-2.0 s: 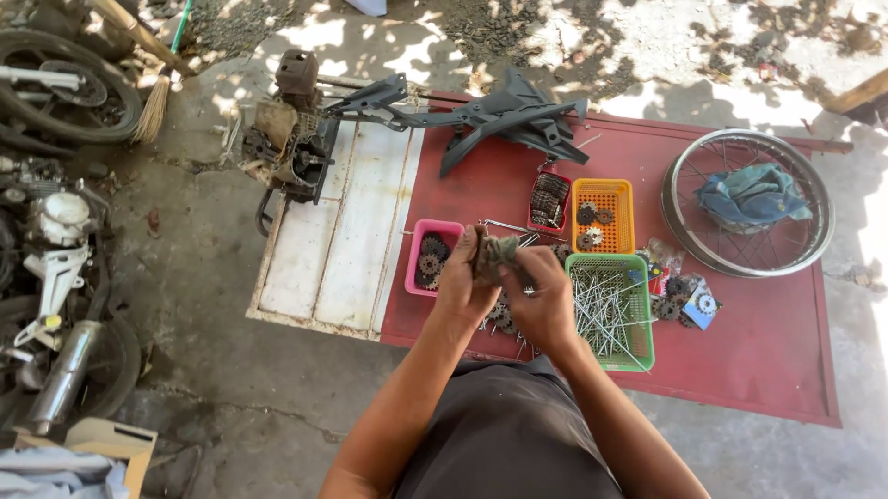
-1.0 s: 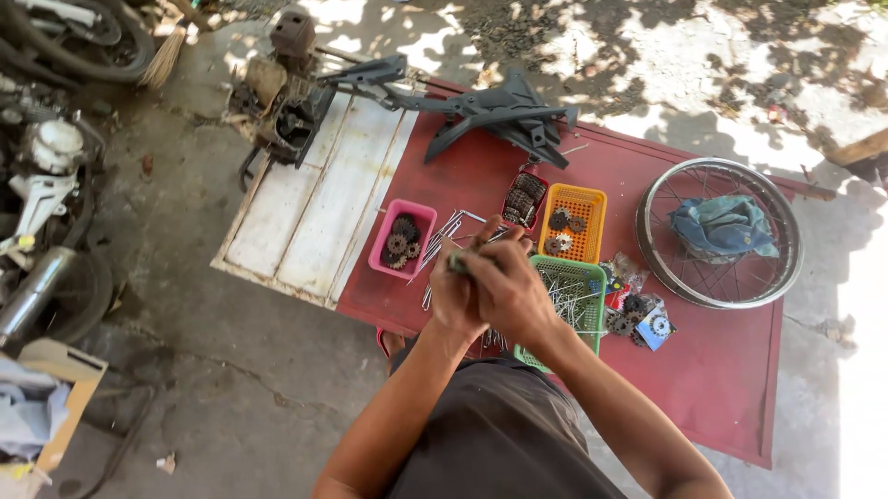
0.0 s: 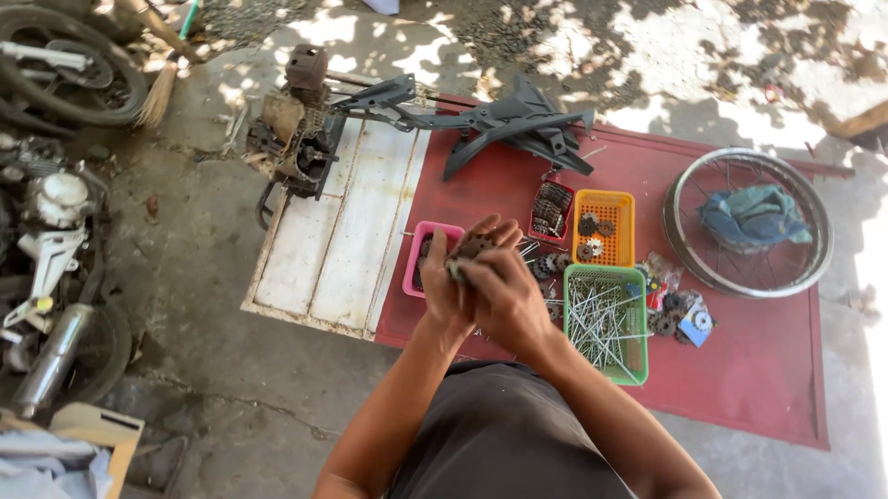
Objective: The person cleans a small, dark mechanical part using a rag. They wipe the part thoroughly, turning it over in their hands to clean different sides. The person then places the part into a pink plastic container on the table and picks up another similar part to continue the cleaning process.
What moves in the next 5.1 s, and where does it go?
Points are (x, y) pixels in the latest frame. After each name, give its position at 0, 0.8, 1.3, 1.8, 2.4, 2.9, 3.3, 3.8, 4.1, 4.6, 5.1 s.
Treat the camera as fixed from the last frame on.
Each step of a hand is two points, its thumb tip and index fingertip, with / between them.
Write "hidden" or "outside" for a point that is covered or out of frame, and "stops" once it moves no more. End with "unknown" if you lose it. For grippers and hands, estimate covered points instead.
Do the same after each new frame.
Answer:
crumpled grey-green rag: (459, 270) (558, 258) (596, 267) (563, 285) (515, 266) (599, 261) (590, 292) (558, 274) (509, 264) (521, 260) (609, 269)
small dark rusty sprocket: (473, 251) (500, 266) (543, 282) (517, 279) (471, 263) (516, 273) (539, 293) (504, 268) (467, 254) (481, 267) (536, 270)
left hand: (436, 229)/(494, 214) (504, 248)/(507, 249) (539, 258)/(543, 263) (513, 251)/(526, 264) (484, 252)/(487, 242) (531, 262)/(520, 245) (532, 268)/(537, 261) (511, 247)/(501, 247) (461, 226)/(477, 229) (491, 244)/(491, 242) (529, 246)/(540, 244)
right hand: (468, 275)/(458, 267) (540, 269)/(541, 263) (588, 287)/(586, 278) (558, 281)/(556, 276) (507, 270)/(509, 268) (584, 271)/(585, 271) (584, 288)/(578, 281) (555, 272)/(550, 268) (509, 264)/(504, 258) (526, 256)/(518, 259) (600, 276)/(602, 270)

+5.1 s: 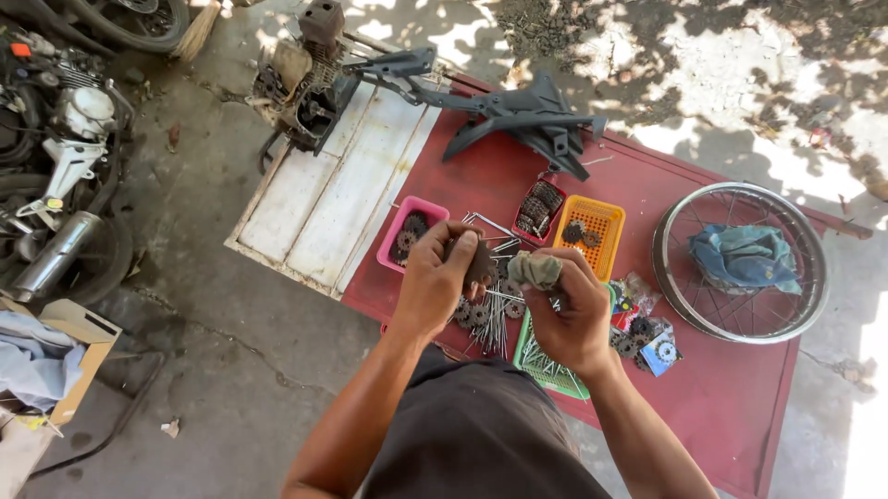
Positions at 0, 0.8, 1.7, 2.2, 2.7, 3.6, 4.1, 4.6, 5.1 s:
crumpled grey-green rag: (534, 272) (446, 255) (483, 262) (508, 279) (456, 264) (480, 278) (529, 287) (446, 266) (422, 268)
small dark rusty sprocket: (473, 259) (422, 241) (458, 256) (472, 275) (416, 240) (452, 259) (471, 269) (405, 234) (408, 243)
left hand: (470, 234)/(484, 235) (434, 219)/(438, 219) (467, 241)/(475, 247) (472, 252)/(487, 251) (419, 222)/(428, 223) (457, 242)/(466, 235) (472, 253)/(478, 249) (402, 218)/(420, 214) (413, 232)/(427, 231)
right hand: (524, 277)/(528, 271) (444, 252)/(442, 250) (485, 257)/(480, 255) (508, 282)/(508, 270) (450, 261)/(452, 259) (484, 269)/(481, 269) (518, 287)/(518, 278) (446, 261)/(443, 260) (423, 257)/(424, 255)

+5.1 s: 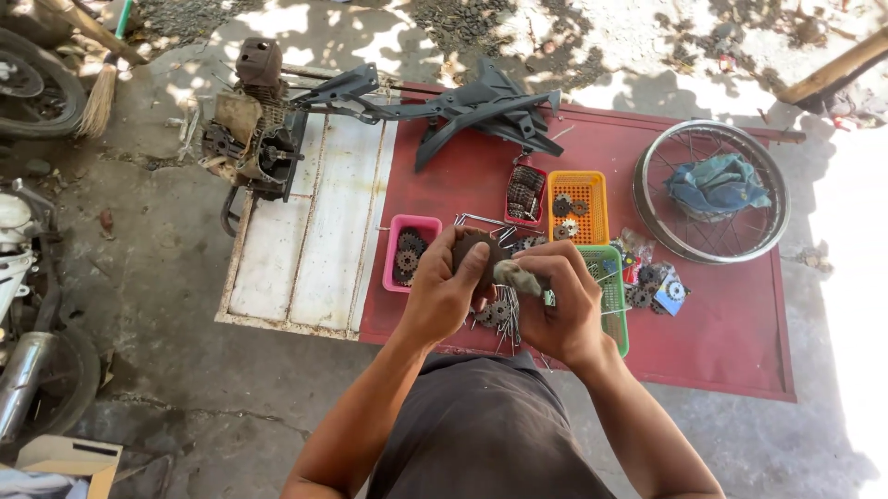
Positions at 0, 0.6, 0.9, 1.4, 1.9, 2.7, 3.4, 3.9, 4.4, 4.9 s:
crumpled grey-green rag: (518, 277) (598, 270) (584, 260) (523, 277) (515, 282) (578, 275) (503, 281) (519, 273) (581, 272) (587, 266)
small dark rusty sprocket: (476, 258) (542, 264) (532, 268) (489, 258) (462, 258) (515, 270) (462, 248) (484, 255) (528, 265) (525, 272)
left hand: (480, 245)/(489, 241) (555, 253)/(554, 248) (528, 256)/(536, 256) (493, 247)/(501, 235) (459, 240)/(466, 230) (509, 254)/(516, 251) (457, 232)/(466, 229) (484, 242)/(496, 235) (531, 252)/(529, 248) (526, 259)/(532, 258)
right hand: (516, 267)/(514, 265) (601, 261)/(596, 262) (592, 257)/(585, 254) (525, 271)/(521, 266) (512, 281)/(510, 278) (577, 273)/(576, 269) (507, 281)/(501, 277) (520, 263)/(516, 261) (584, 269)/(580, 265) (591, 267)/(586, 259)

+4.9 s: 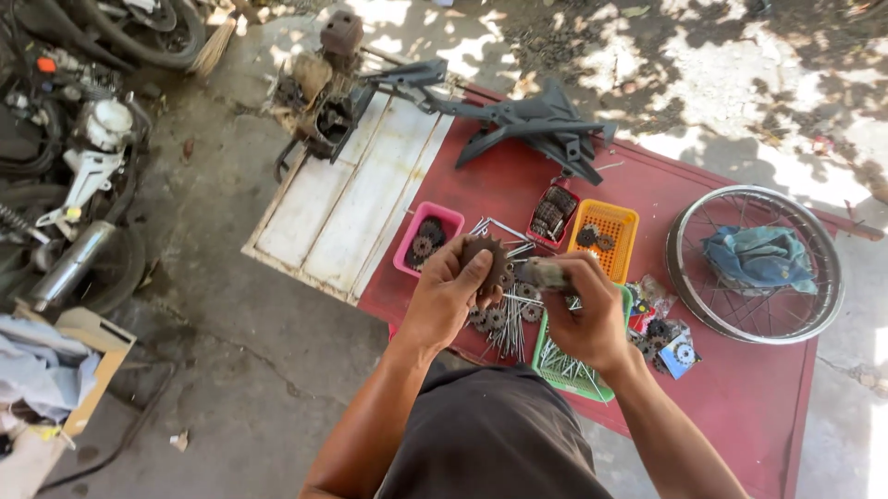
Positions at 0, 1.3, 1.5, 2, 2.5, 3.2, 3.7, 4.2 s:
crumpled grey-green rag: (542, 274) (527, 272) (552, 280) (527, 282) (451, 261) (497, 274) (536, 288) (497, 268)
small dark rusty sprocket: (483, 265) (479, 248) (493, 265) (473, 247) (437, 238) (469, 252) (499, 278) (451, 247)
left hand: (485, 252)/(494, 254) (482, 232)/(489, 225) (496, 247)/(495, 241) (473, 228)/(487, 225) (440, 219)/(451, 214) (478, 237)/(485, 228) (506, 262)/(512, 260) (453, 228)/(462, 228)
right hand: (547, 276)/(543, 267) (529, 269)/(524, 266) (546, 278)/(549, 278) (531, 283)/(527, 276) (455, 255)/(452, 251) (501, 267)/(498, 264) (544, 284)/(537, 281) (497, 263)/(495, 265)

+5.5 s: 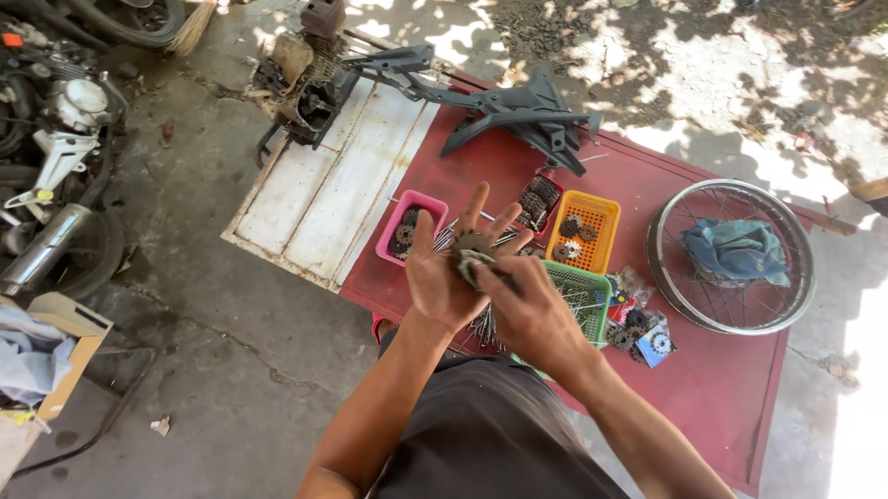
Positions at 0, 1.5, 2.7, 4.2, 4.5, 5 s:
crumpled grey-green rag: (476, 268) (440, 241) (430, 235) (479, 297) (449, 269) (440, 262)
small dark rusty sprocket: (472, 252) (427, 225) (401, 228) (442, 279) (419, 246) (422, 248)
left hand: (416, 211)/(484, 185) (400, 188)/(474, 174) (421, 204)/(431, 223) (448, 306)/(450, 295) (430, 274)/(428, 268) (423, 267)/(419, 257)
right hand: (495, 281)/(474, 271) (461, 257)/(439, 246) (434, 251)/(432, 234) (479, 309)/(477, 294) (448, 275)/(451, 266) (437, 266)/(442, 259)

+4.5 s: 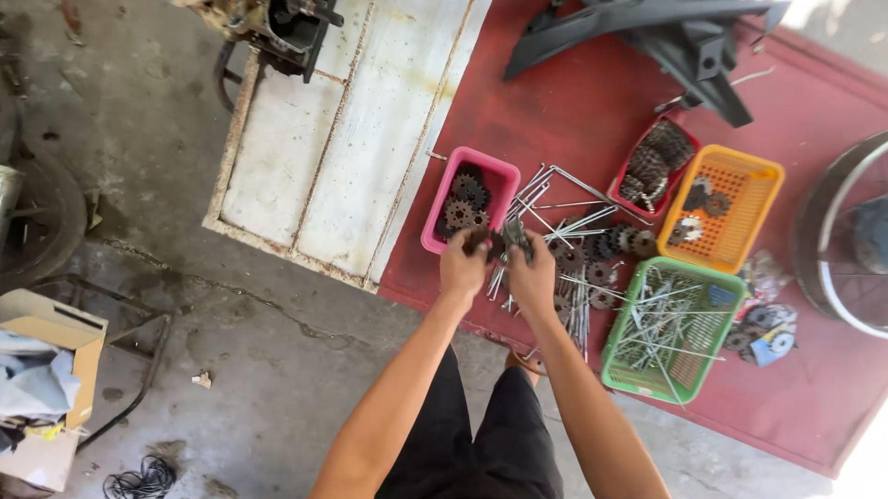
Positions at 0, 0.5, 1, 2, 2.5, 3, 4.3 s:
crumpled grey-green rag: (516, 238) (494, 209) (573, 279) (698, 344) (619, 399) (736, 484) (713, 498)
small dark rusty sprocket: (484, 244) (471, 202) (477, 209) stops
small dark rusty sprocket: hidden hidden hidden (610, 316) (664, 378) hidden (644, 419)
left hand: (489, 248)/(484, 235) (466, 207)/(458, 190) (546, 278)/(529, 258) (596, 281)/(646, 277) (627, 314)/(754, 319) (691, 417)/(847, 374) (600, 344)/(753, 321)
right hand: (515, 250)/(517, 232) (490, 217)/(495, 202) (568, 285)/(577, 278) (686, 362)/(700, 352) (620, 420)/(617, 408) (732, 496)/(722, 488) outside

